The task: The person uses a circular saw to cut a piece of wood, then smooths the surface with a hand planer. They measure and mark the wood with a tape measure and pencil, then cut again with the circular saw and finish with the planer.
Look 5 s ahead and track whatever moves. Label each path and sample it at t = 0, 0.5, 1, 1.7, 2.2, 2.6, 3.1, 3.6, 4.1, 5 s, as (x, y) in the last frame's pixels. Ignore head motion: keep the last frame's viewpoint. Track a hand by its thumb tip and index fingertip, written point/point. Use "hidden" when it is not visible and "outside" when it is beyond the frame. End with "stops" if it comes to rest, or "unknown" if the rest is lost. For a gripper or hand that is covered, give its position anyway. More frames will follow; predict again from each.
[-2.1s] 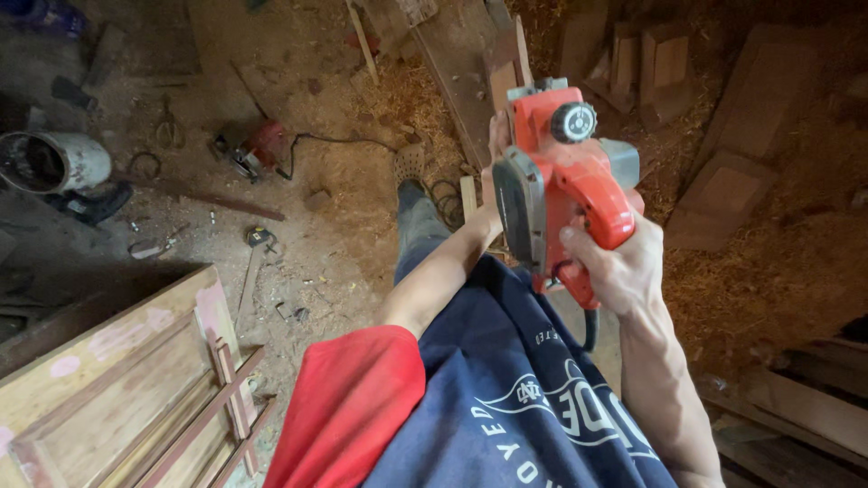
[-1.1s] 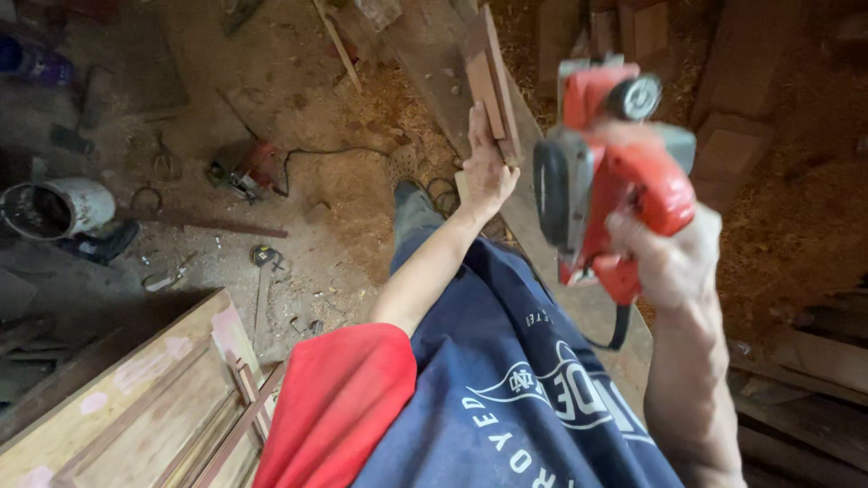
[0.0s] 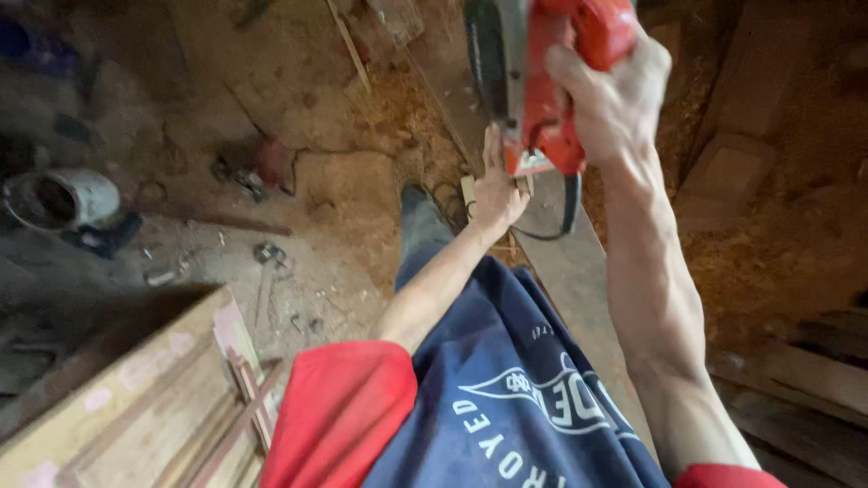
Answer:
red electric hand planer: (545, 61) (674, 247) (657, 263) (649, 260) (620, 259) (599, 265) (585, 255) (588, 185) (530, 151) (494, 93)
small square wooden panel: hidden (543, 101) (534, 102) (514, 96) (464, 101) (437, 96) (456, 59) (479, 53) (492, 50) (356, 174)
left hand: (527, 186)/(498, 140) (488, 167)/(505, 117) (532, 173)/(511, 114) (481, 135)/(462, 98) (444, 102)/(394, 107) (443, 143)/(427, 126) (474, 122)/(445, 83) (500, 106)/(462, 66) (509, 155)/(510, 139) (375, 223)/(378, 212)
right hand: (559, 55)/(573, 25) (641, 264)/(658, 243) (631, 280)/(638, 266) (629, 273)/(634, 265) (611, 273)/(612, 261) (591, 270)/(593, 257) (580, 263)/(583, 253) (596, 237)/(600, 225) (541, 198)/(551, 182) (509, 120)/(514, 93)

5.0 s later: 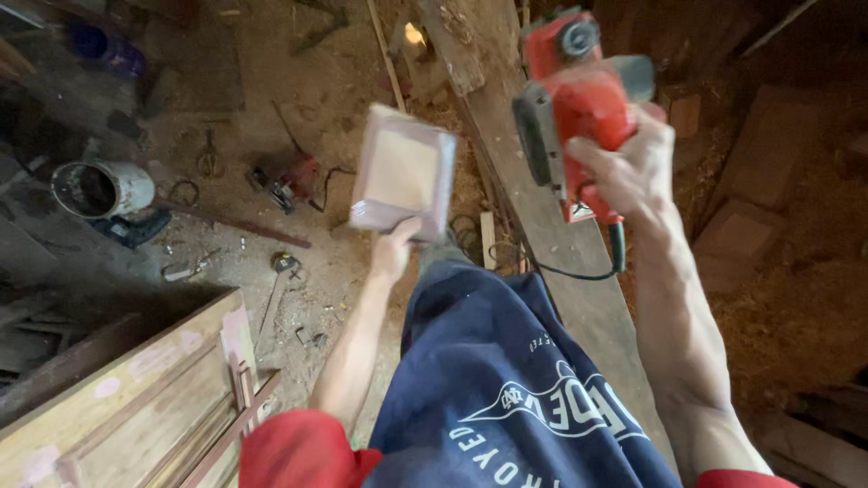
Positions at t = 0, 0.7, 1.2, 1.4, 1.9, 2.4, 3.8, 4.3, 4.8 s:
red electric hand planer: (580, 115) (509, 69) stops
small square wooden panel: (403, 172) (422, 153) (507, 162) (510, 164) (495, 79) stops
long wooden strip: hidden hidden hidden hidden hidden hidden (533, 234) (440, 231) (264, 224)
metal planer fence with rod: hidden hidden hidden hidden hidden hidden (540, 204) (431, 198) (259, 189)
left hand: (416, 223)/(420, 213) (433, 212)/(436, 191) (466, 240)/(465, 227) (458, 237)/(454, 225) (451, 234)/(449, 223) (432, 246)/(427, 234) (399, 277)/(396, 271) (398, 268)/(392, 260) (234, 219)/(266, 208)
right hand: (583, 144)/(592, 118) (538, 138)/(546, 120) (584, 170)/(591, 147) (584, 173)/(593, 163) (542, 265)/(543, 260) (543, 273)/(546, 270) (509, 270)/(532, 267) (449, 290)/(454, 287) (319, 328)/(325, 309)

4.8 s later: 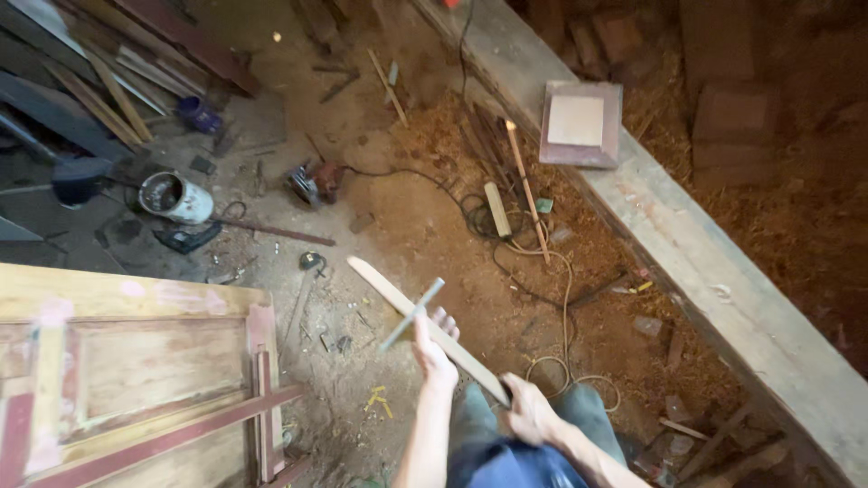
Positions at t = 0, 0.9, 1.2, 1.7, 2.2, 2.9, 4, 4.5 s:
red electric hand planer: (452, 4) hidden hidden (434, 87) (441, 112) (690, 164) (692, 214) (672, 216)
small square wooden panel: (580, 123) (532, 195) (550, 132) stops
long wooden strip: (427, 329) (368, 229) (383, 189) (408, 244) (374, 266) (508, 184) (556, 216) (560, 236)
metal planer fence with rod: (411, 314) (357, 239) (373, 213) (397, 251) (354, 279) (478, 170) (537, 216) (542, 216)
left hand: (415, 315)/(433, 309) (353, 221)/(365, 218) (380, 185)/(397, 184) (380, 220)/(394, 218) (336, 244)/(360, 239) (516, 127)/(517, 142) (571, 166)/(565, 186) (567, 178)/(559, 199)
right hand: (499, 408)/(500, 390) (503, 222)/(511, 208) (510, 214)/(518, 201) (462, 113)/(474, 83) (460, 134)/(464, 130) (692, 234)/(699, 221) (649, 177)/(646, 172) (627, 179)/(627, 172)

